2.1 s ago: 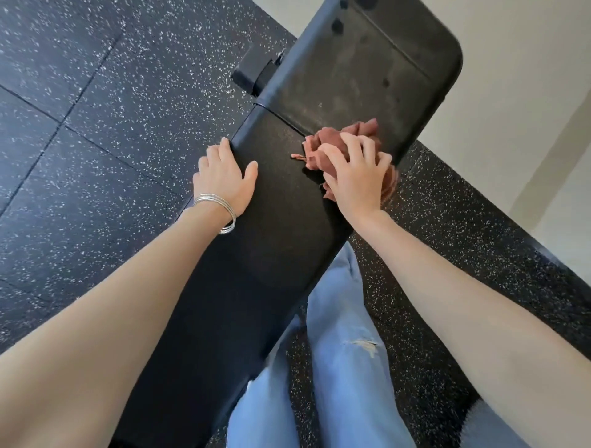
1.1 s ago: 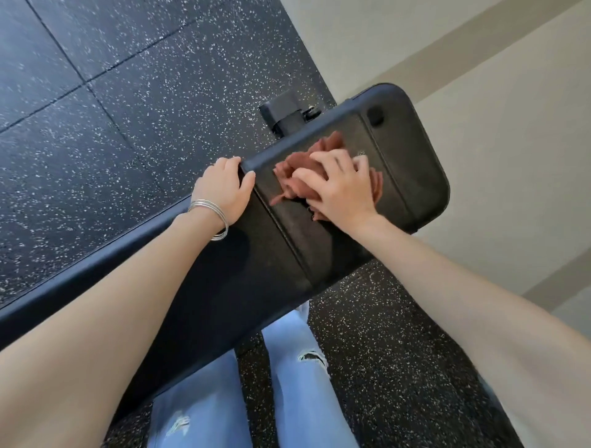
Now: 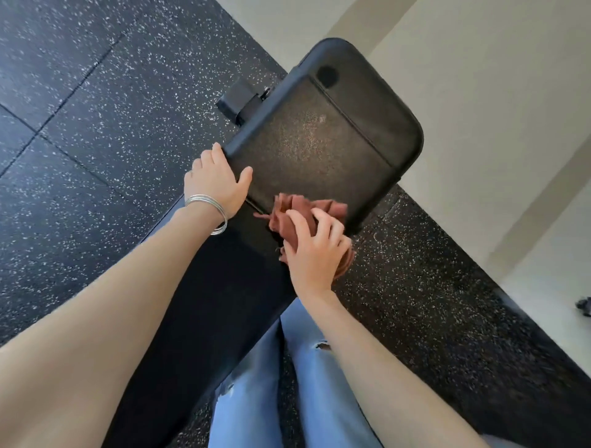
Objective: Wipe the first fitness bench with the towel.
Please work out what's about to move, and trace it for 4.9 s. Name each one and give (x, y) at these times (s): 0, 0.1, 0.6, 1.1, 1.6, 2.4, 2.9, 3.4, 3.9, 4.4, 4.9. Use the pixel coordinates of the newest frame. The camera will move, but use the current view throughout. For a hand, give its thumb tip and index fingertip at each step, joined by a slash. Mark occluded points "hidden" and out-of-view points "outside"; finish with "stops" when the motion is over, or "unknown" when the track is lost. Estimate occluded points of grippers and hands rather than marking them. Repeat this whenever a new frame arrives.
reddish-brown towel: (309, 231) (311, 235) (342, 221) (366, 166) (347, 76) (354, 50) (341, 68) (414, 143) (334, 215) (261, 225) (266, 305)
left hand: (247, 167)/(212, 142) (249, 169)/(213, 139) (261, 152)/(227, 125) (270, 145)/(240, 117) (279, 121)/(248, 104) (288, 103)/(261, 101) (288, 107)/(258, 93) (287, 118)/(257, 97) (264, 191)/(237, 164) (195, 297)/(161, 278) (210, 349)/(187, 327)
right hand: (286, 243)/(291, 215) (290, 251)/(291, 223) (317, 232)/(330, 206) (343, 173)/(349, 149) (327, 90)/(324, 67) (331, 51)/(329, 33) (317, 82)/(312, 64) (403, 158)/(398, 141) (317, 239)/(311, 223) (242, 242)/(232, 220) (261, 323)/(246, 305)

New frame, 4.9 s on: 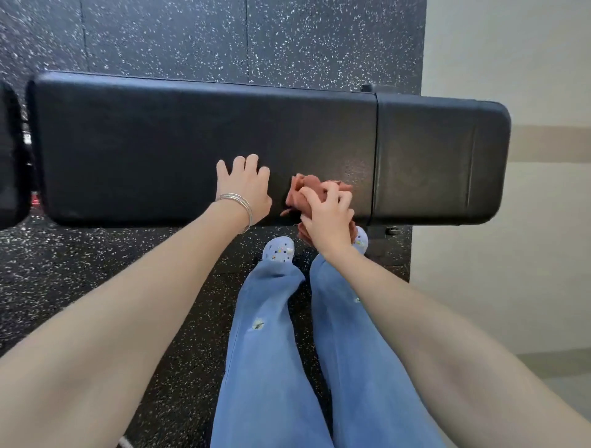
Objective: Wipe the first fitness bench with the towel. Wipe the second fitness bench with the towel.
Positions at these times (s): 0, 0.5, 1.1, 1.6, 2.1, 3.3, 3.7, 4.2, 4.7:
reddish-brown towel: (320, 206) (554, 167) outside hidden hidden hidden hidden hidden hidden
left hand: (267, 191)/(264, 165) (299, 141)/(274, 85) outside unknown
right hand: (305, 214)/(307, 194) (509, 157)/(515, 124) outside unknown

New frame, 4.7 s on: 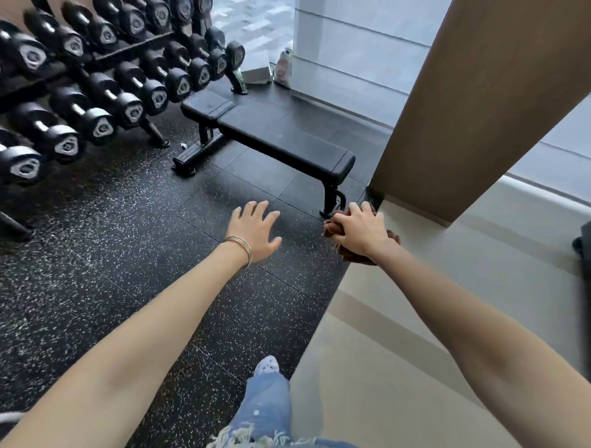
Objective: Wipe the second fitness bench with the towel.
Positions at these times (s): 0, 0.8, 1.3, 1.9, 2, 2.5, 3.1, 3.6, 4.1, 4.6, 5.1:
reddish-brown towel: (358, 236) (351, 137) (353, 110) (335, 117) (334, 123) (334, 149) (344, 153) (347, 152) (340, 158) (328, 167) (330, 145)
left hand: (280, 235)/(276, 207) (291, 131)/(288, 116) (301, 105)/(300, 95) (299, 104)/(300, 98) (299, 109)/(300, 103) (312, 144)/(315, 134) (319, 140)/(320, 135) (321, 143)/(320, 138) (321, 143)/(320, 138) (316, 147)/(317, 141) (306, 152)/(307, 147)
right hand: (330, 232)/(335, 222) (331, 133)/(335, 129) (339, 108)/(341, 105) (326, 113)/(330, 114) (325, 120)/(328, 120) (330, 148)/(333, 145) (338, 153)/(341, 151) (342, 146)/(346, 147) (333, 157)/(337, 156) (320, 170)/(324, 164) (324, 140)/(328, 140)

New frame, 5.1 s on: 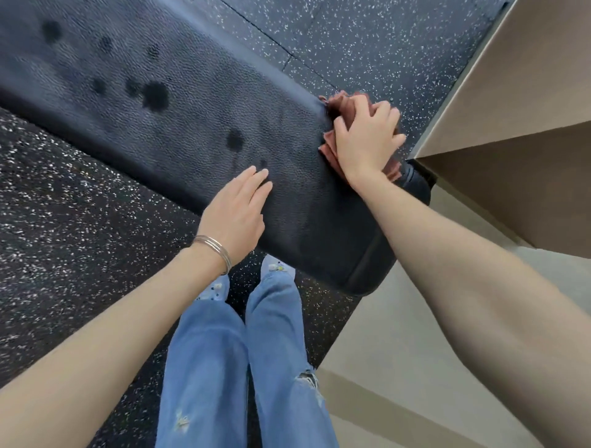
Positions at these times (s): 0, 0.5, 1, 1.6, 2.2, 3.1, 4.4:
reddish-brown towel: (358, 139) (333, 210) (305, 226) (276, 149) (232, 62) (274, 77) (177, 173)
left hand: (265, 209)/(270, 172) (253, 210)/(269, 172) (211, 226)/(216, 186) (186, 200)/(163, 158) (225, 195)/(176, 157) (234, 207)/(179, 158) (178, 255)/(143, 225)
right hand: (339, 116)/(354, 107) (305, 214)/(312, 191) (280, 240)/(284, 214) (259, 175)/(248, 148) (214, 78)/(202, 50) (255, 80)/(249, 57) (153, 200)/(146, 179)

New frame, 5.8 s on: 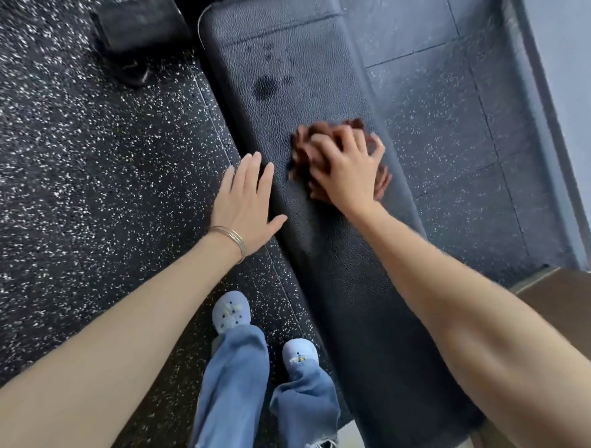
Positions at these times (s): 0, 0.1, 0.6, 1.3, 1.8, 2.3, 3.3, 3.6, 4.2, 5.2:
reddish-brown towel: (338, 163) (336, 133) (341, 221) (309, 149) (328, 6) (310, 11) (254, 85) (269, 134) (362, 160) (381, 133)
left hand: (284, 210)/(266, 157) (284, 209)/(267, 156) (273, 196)/(258, 144) (232, 99)/(209, 42) (223, 78)/(199, 17) (176, 66)/(158, 7) (212, 20)/outside (220, 25)/outside (259, 55)/outside (293, 40)/outside
right hand: (312, 160)/(317, 139) (310, 128)/(318, 109) (315, 218)/(319, 204) (280, 156)/(278, 144) outside (282, 8)/outside (218, 78)/(224, 71) (240, 143)/(237, 127) (348, 141)/(366, 129) (357, 133)/(372, 110)

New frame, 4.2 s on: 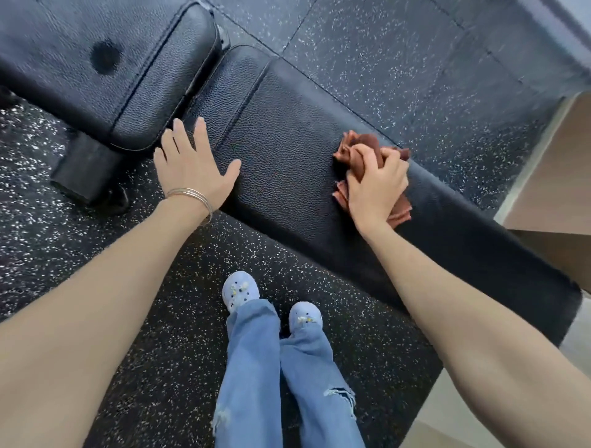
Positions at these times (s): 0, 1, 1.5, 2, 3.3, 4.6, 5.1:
reddish-brown towel: (371, 179) (372, 142) (265, 60) (238, 145) (114, 62) outside outside
left hand: (235, 159)/(195, 116) (251, 124)/(213, 83) (233, 128)/(201, 87) (138, 160)/(96, 118) (10, 63)/outside outside outside
right hand: (349, 171)/(357, 150) (350, 154)/(350, 125) (229, 51)/(231, 30) (216, 159)/(207, 151) (84, 62)/(90, 48) outside outside

